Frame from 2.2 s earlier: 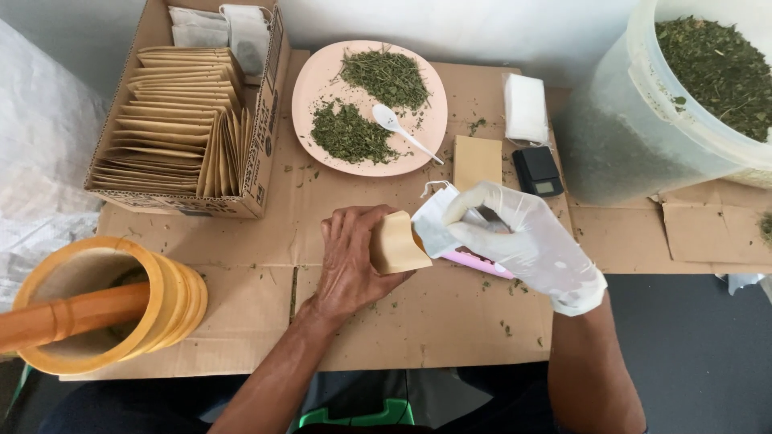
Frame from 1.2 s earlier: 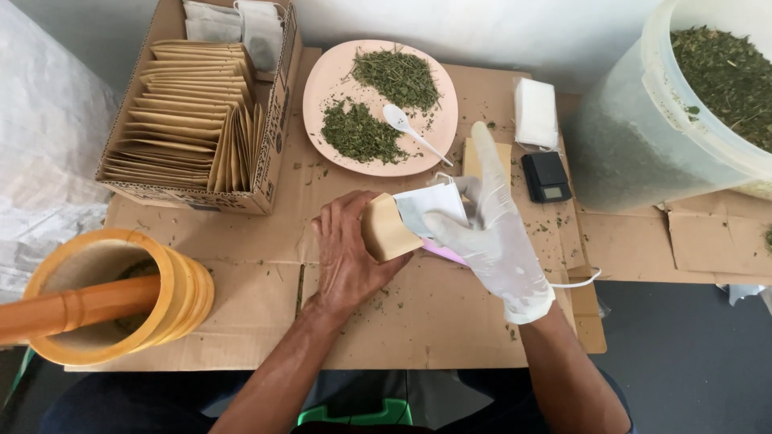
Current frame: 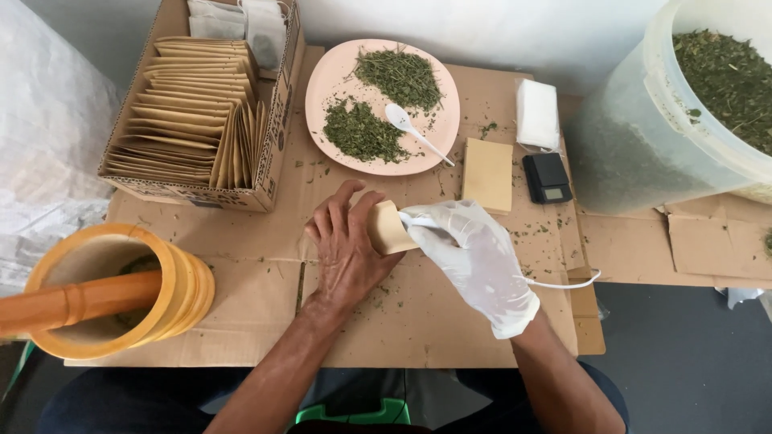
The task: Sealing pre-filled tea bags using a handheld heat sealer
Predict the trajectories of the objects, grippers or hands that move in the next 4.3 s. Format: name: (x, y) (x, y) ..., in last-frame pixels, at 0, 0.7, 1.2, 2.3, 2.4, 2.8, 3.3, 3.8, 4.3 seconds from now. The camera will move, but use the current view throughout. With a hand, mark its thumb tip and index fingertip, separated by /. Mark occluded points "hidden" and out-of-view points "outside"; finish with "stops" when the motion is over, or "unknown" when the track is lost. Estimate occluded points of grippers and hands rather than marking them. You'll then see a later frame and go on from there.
brown kraft paper pouch: (391, 229) (390, 231) (400, 211) (394, 230) (395, 231) (394, 233) (396, 237) (380, 214) (386, 213)
left hand: (403, 241)/(381, 194) (400, 235)/(384, 206) (376, 220)/(347, 165) (358, 207)/(389, 208) (358, 206)/(392, 208) (357, 207)/(399, 200) (390, 229)/(403, 203) (356, 206)/(369, 182) (380, 215)/(377, 191)
right hand: (411, 231)/(408, 215) (405, 232)/(401, 211) (413, 224)/(407, 209) (397, 247)/(380, 226) (394, 247)/(378, 227) (403, 251)/(389, 234) (403, 258)/(397, 232) (402, 229)/(413, 204) (419, 202)/(440, 169)

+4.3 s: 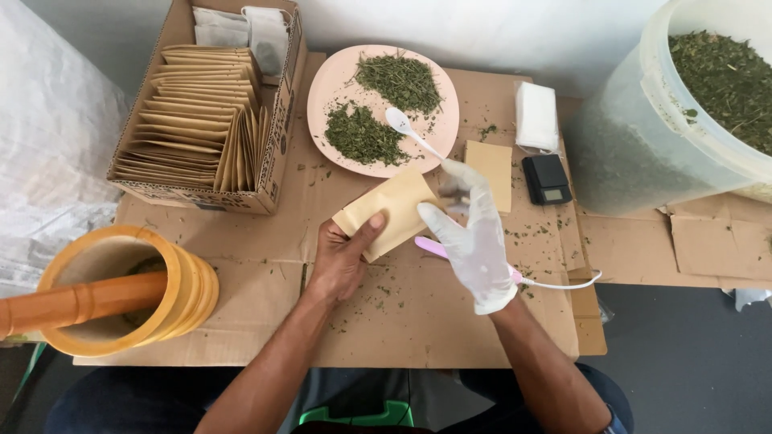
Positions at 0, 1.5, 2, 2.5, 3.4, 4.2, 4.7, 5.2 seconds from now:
brown kraft paper pouch: (386, 213) (386, 214) (392, 218) (389, 219) (387, 241) (394, 263) (396, 263) (388, 257)
left hand: (380, 216)/(378, 192) (355, 209)/(372, 215) (361, 210)/(377, 213) (370, 217)/(378, 218) (398, 230)/(393, 232) (385, 231)/(387, 221) (385, 233)/(392, 219) (386, 215)/(391, 203)
right hand: (417, 202)/(439, 170) (380, 237)/(383, 249) (374, 247)/(382, 258) (379, 244)/(389, 261) (392, 229)/(399, 228) (408, 229)/(410, 225) (414, 235)/(410, 228) (409, 233)/(404, 215)

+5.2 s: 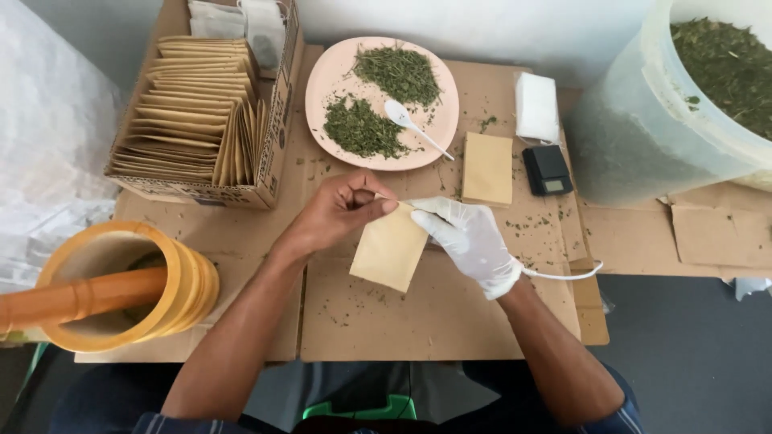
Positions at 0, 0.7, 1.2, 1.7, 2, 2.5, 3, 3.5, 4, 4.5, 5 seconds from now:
brown kraft paper pouch: (391, 247) (394, 244) (391, 246) (395, 237) (398, 219) (397, 211) (396, 203) (401, 213) stops
pink handheld heat sealer: (513, 262) (513, 262) (513, 262) (513, 262) (513, 262) (461, 238) (490, 208) (451, 206) (444, 205) stops
left hand: (388, 205)/(393, 193) (382, 205)/(382, 195) (388, 213)/(392, 206) (384, 211)/(388, 201) (388, 226)/(395, 194) (380, 225)/(388, 196) (378, 218)/(384, 194) (388, 223)/(395, 205) stops
right hand: (411, 223)/(406, 205) (410, 220)/(408, 208) (411, 219)/(412, 210) (414, 217)/(414, 209) (418, 201)/(417, 195) (454, 266)/(470, 218) (479, 230)/(499, 194) (439, 228)/(454, 187) (435, 222)/(447, 192) stops

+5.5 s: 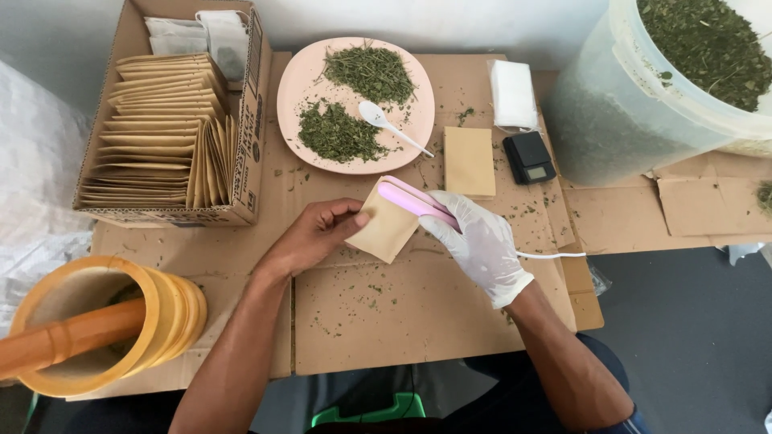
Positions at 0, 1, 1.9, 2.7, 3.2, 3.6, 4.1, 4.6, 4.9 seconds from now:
right hand: (421, 220)/(430, 195) (421, 220)/(428, 196) (416, 219)/(421, 198) (418, 218)/(413, 213) (425, 216)/(414, 221) (426, 217)/(413, 222) (426, 216)/(412, 227) (426, 216)/(413, 221) (418, 218)/(416, 208)

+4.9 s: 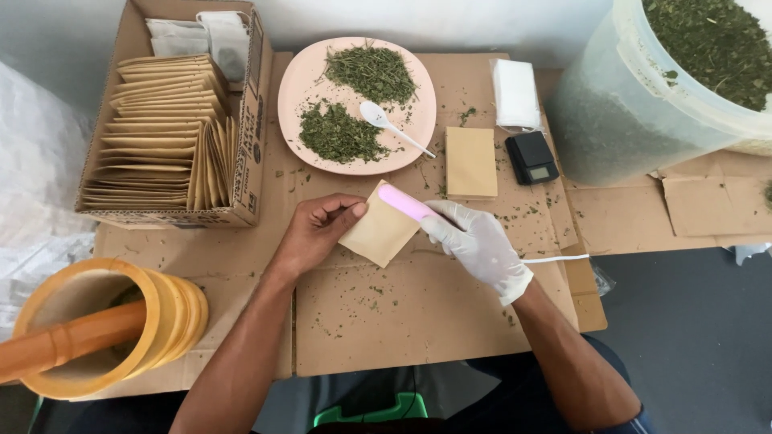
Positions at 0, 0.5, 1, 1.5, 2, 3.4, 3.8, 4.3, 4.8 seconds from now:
brown kraft paper pouch: (381, 225) (382, 225) (382, 223) (381, 224) (382, 223) (382, 224) (381, 223) (379, 224) (361, 198)
pink handheld heat sealer: (419, 211) (419, 208) (419, 209) (419, 208) (419, 209) (419, 209) (418, 208) (423, 208) (460, 201)
left hand: (365, 208)/(375, 203) (364, 207)/(375, 202) (363, 208)/(374, 199) (362, 207)/(373, 200) (363, 208)/(374, 201) (364, 208)/(376, 200) (364, 208)/(376, 201) (362, 206)/(373, 200) (329, 185)/(339, 179)
right hand: (420, 218)/(418, 208) (417, 221)/(426, 196) (419, 222)/(426, 197) (421, 222)/(428, 197) (420, 222)/(426, 197) (419, 222)/(426, 197) (419, 222)/(426, 196) (422, 222)/(428, 192) (454, 223)/(471, 190)

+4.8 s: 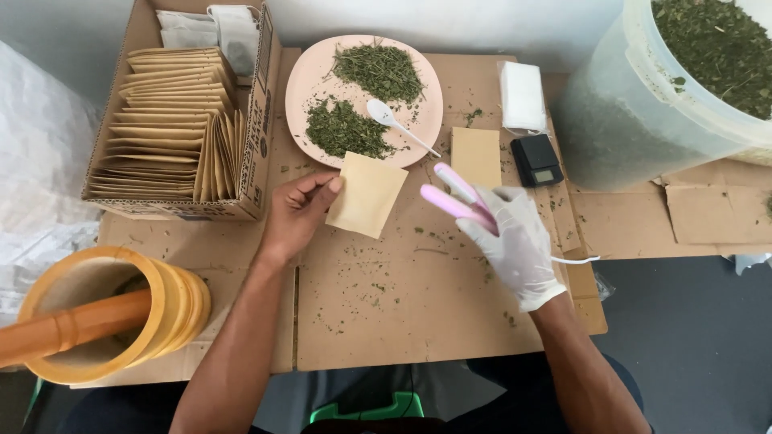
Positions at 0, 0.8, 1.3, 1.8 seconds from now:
brown kraft paper pouch: (367, 195) (366, 188) (365, 181) (367, 179)
pink handheld heat sealer: (466, 201) (439, 223) (420, 229) (420, 229)
left hand: (336, 181)/(346, 175) (329, 176)/(339, 170) (326, 170)/(337, 165) (328, 170)/(337, 161)
right hand: (459, 223)/(476, 191) (433, 247)/(444, 204) (401, 194)/(403, 183) (387, 194)/(390, 187)

